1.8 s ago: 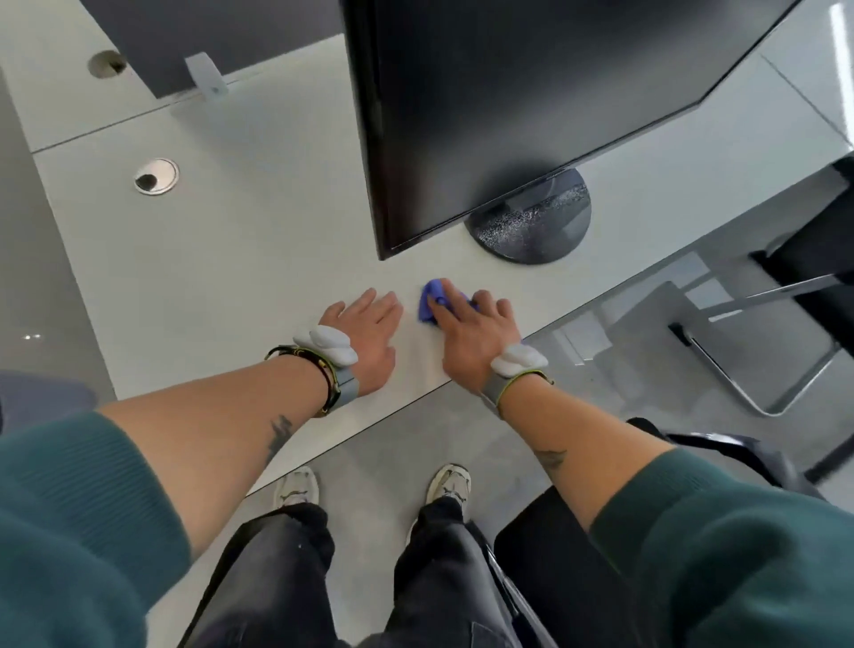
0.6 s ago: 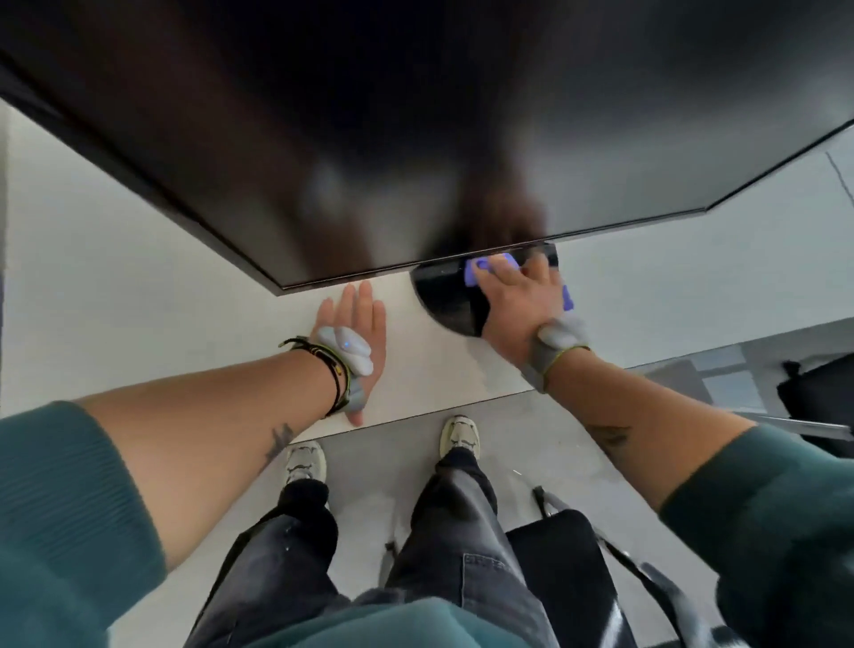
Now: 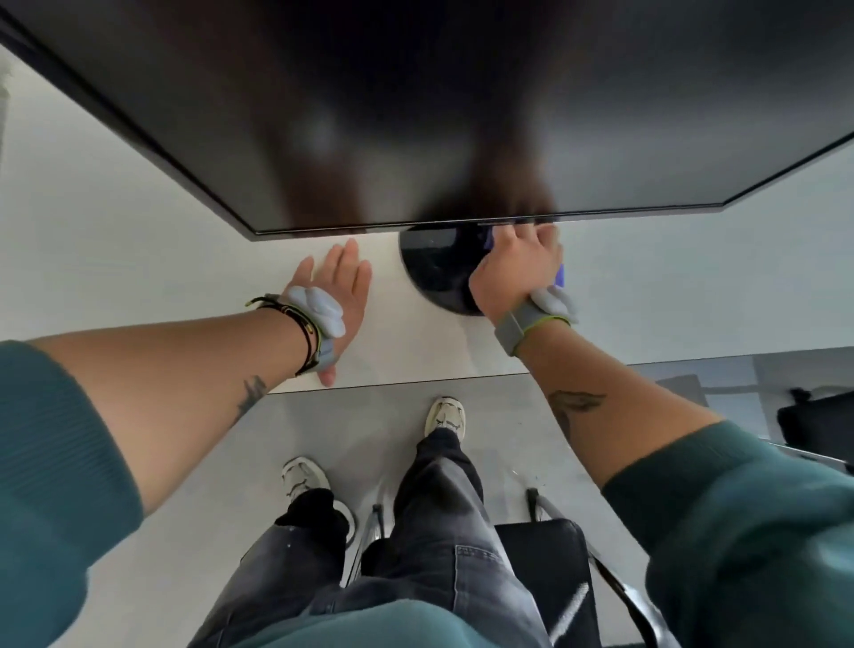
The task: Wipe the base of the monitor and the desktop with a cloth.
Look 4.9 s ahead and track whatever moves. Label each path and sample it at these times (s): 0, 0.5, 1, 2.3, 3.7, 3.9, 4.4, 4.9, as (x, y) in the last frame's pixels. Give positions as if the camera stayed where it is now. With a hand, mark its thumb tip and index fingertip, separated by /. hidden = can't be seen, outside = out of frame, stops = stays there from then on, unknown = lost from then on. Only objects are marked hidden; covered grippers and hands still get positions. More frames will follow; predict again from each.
blue cloth: (559, 275) (441, 270) (561, 238) (463, 270) (430, 340) (582, 307) (624, 308) (712, 255)
left hand: (334, 383)/(353, 256) (343, 374)/(354, 258) (337, 378)/(352, 258) (355, 327)/(360, 275) (334, 327)/(349, 301) (381, 332)/(392, 318) (601, 326)/(600, 297) (690, 278)/(668, 231)
right hand: (495, 270)/(490, 249) (459, 321)/(436, 289) (566, 263)/(556, 243) (491, 301)/(477, 252) (458, 373)/(443, 318) (578, 338)/(595, 288) (669, 336)/(617, 296) (739, 290)/(718, 242)

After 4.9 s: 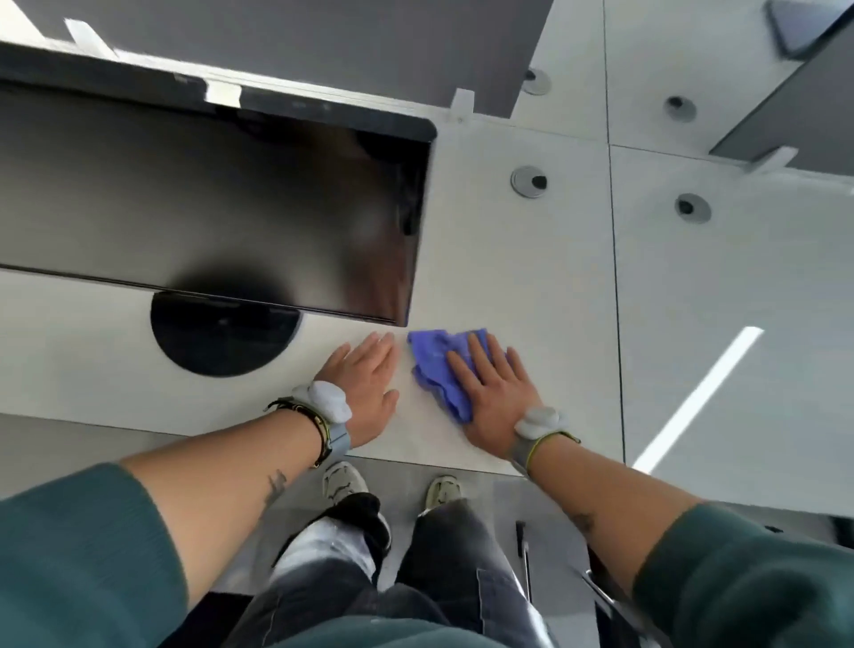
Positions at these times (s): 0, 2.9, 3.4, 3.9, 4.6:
blue cloth: (447, 367) hidden hidden (306, 272) (354, 448)

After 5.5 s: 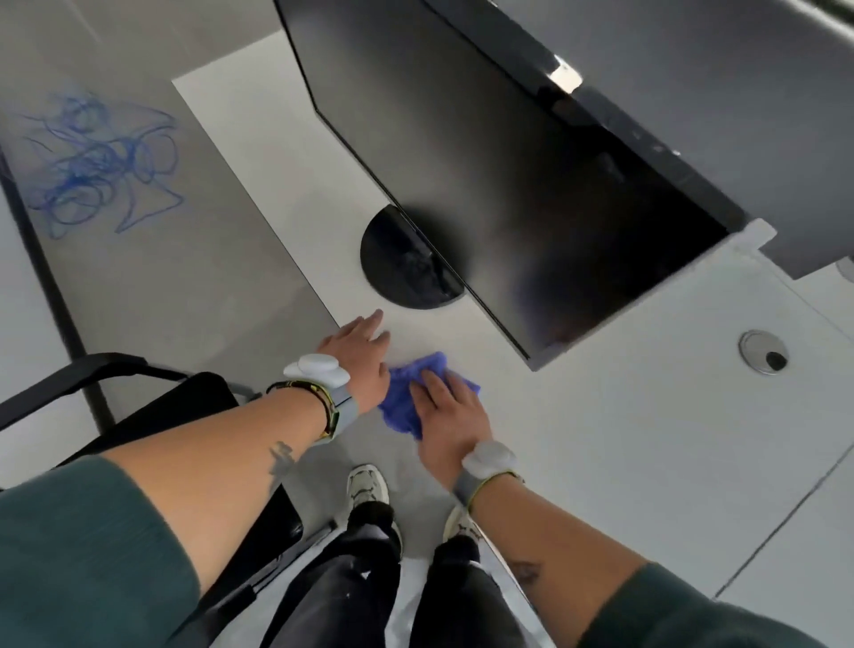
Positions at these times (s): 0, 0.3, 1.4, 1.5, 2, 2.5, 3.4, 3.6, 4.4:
blue cloth: (419, 390) (421, 262) (433, 274) (408, 256) (425, 367) (544, 438) (529, 472) (619, 449) (716, 336)
left hand: (383, 358)/(387, 322) (361, 299)/(370, 254) (345, 290)/(356, 243) (351, 293)/(364, 265) (378, 354)/(394, 314) (449, 429)/(476, 391) (478, 443)/(459, 463) (467, 476)/(463, 478) (487, 432)/(496, 408)
right hand: (422, 447)/(417, 403) (419, 294)/(438, 256) (417, 300)/(441, 272) (384, 278)/(406, 249) (405, 412)/(414, 369) (535, 479)/(536, 429) (545, 525)/(519, 480) (591, 491)/(593, 445) (740, 361)/(722, 356)

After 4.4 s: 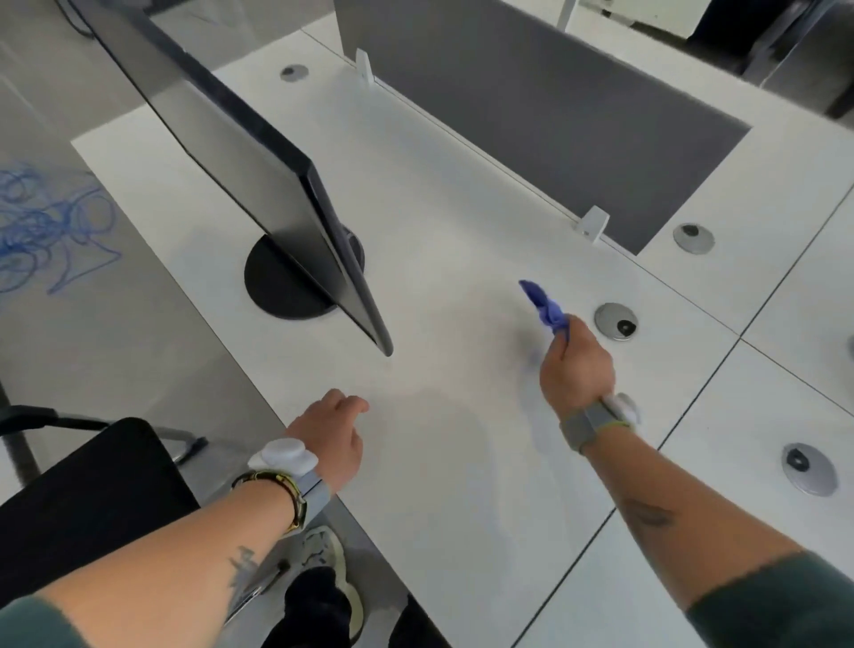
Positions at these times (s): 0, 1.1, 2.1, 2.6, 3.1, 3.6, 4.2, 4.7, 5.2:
blue cloth: (546, 309) (422, 477) (409, 507) (583, 430) (335, 446) (316, 267) (63, 122) outside (91, 161)
black monitor: (254, 174) (254, 174) (254, 174) (254, 174) (254, 174) (204, 173) (143, 207) (135, 186) (143, 178)
left hand: (350, 425)/(364, 403) (348, 491)/(366, 436) (305, 517)/(337, 465) (348, 461)/(366, 415) (237, 353)/(235, 364) (141, 23)/(165, 91) outside/(8, 148) outside outside/(59, 154)
right hand: (565, 328)/(557, 326) (443, 511)/(420, 474) (362, 555)/(397, 496) (566, 456)/(587, 428) (371, 450)/(345, 452) (330, 286)/(274, 238) (63, 173)/(56, 110) outside (64, 207)/(97, 131)

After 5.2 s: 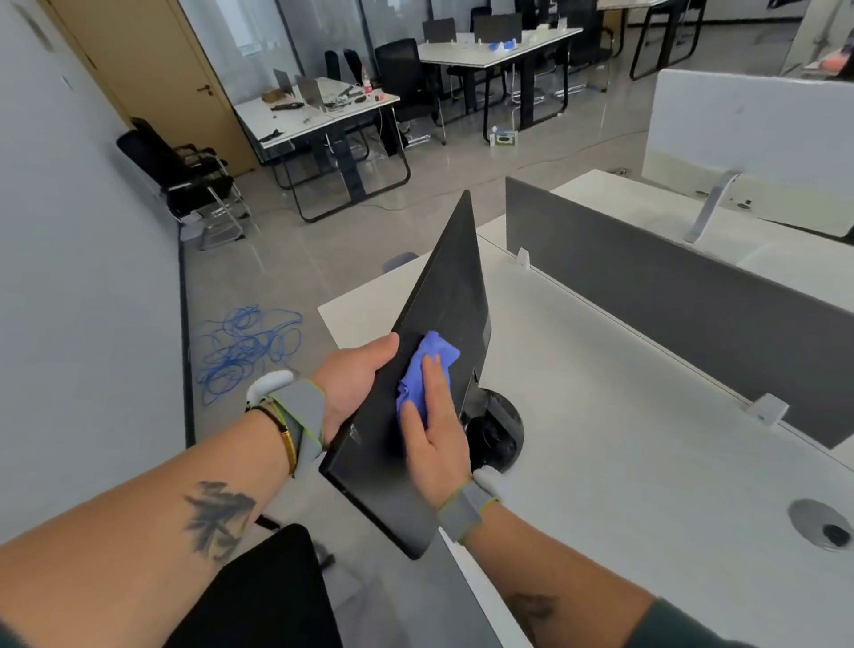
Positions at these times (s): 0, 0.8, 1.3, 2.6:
blue cloth: (424, 373) (488, 320) (435, 254) (476, 397)
left hand: (400, 337)/(406, 367) (416, 316)/(422, 330) (421, 312)/(424, 332) (427, 317)/(434, 324)
right hand: (408, 400)/(428, 355) (470, 322)/(466, 323) (439, 275)/(435, 247) (470, 434)/(466, 396)

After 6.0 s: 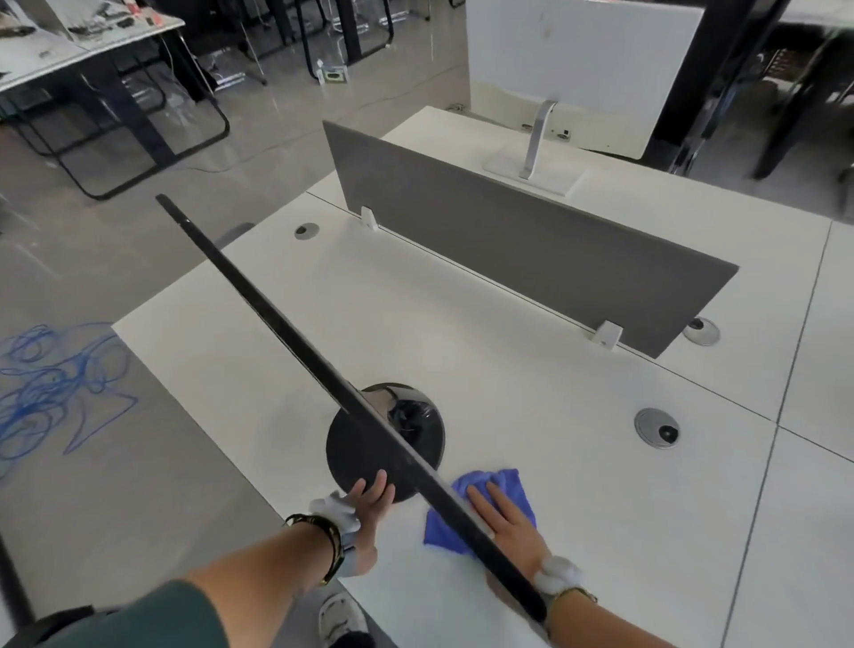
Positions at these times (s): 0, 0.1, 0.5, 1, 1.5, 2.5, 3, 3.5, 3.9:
blue cloth: hidden (467, 532) (436, 534) (429, 504) (361, 530) (298, 381) (279, 464) (304, 398) (268, 472)

